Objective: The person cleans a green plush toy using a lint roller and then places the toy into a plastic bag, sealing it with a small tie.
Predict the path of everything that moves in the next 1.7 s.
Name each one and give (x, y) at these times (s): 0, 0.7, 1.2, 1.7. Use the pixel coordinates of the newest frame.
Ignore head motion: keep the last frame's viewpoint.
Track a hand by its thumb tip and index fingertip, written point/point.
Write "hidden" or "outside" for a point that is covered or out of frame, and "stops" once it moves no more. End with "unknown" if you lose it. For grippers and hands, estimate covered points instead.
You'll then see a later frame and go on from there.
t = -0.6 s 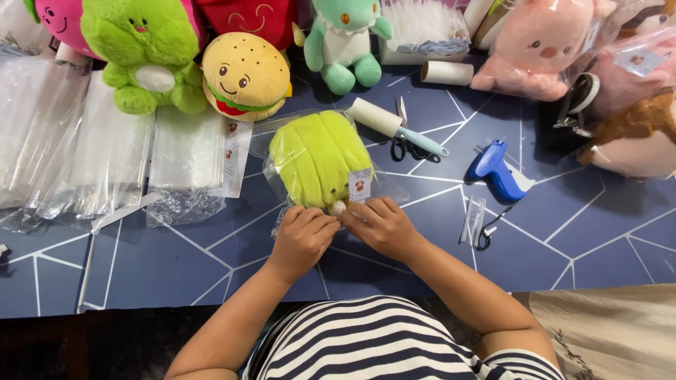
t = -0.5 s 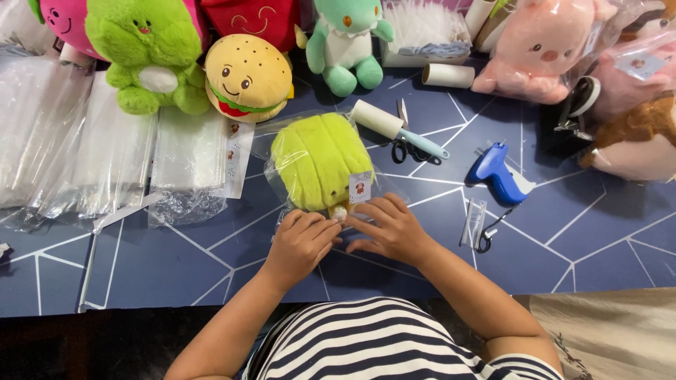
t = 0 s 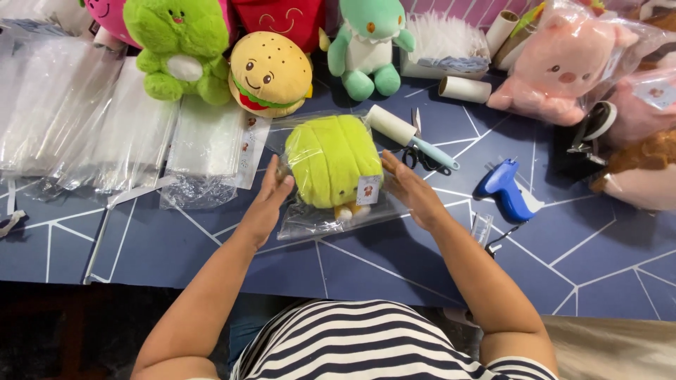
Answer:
green plush toy in clear plastic bag: (333, 167) (369, 157) stops
lint roller with light blue handle: (410, 137) (420, 135) (433, 131) (437, 136)
left hand: (291, 175)/(273, 157) (311, 153)/(309, 129) (304, 167)/(295, 144) (303, 191)/(295, 165)
right hand: (400, 162)/(385, 151) (426, 161)/(427, 156) (440, 162)/(442, 150) (429, 202)/(445, 175)

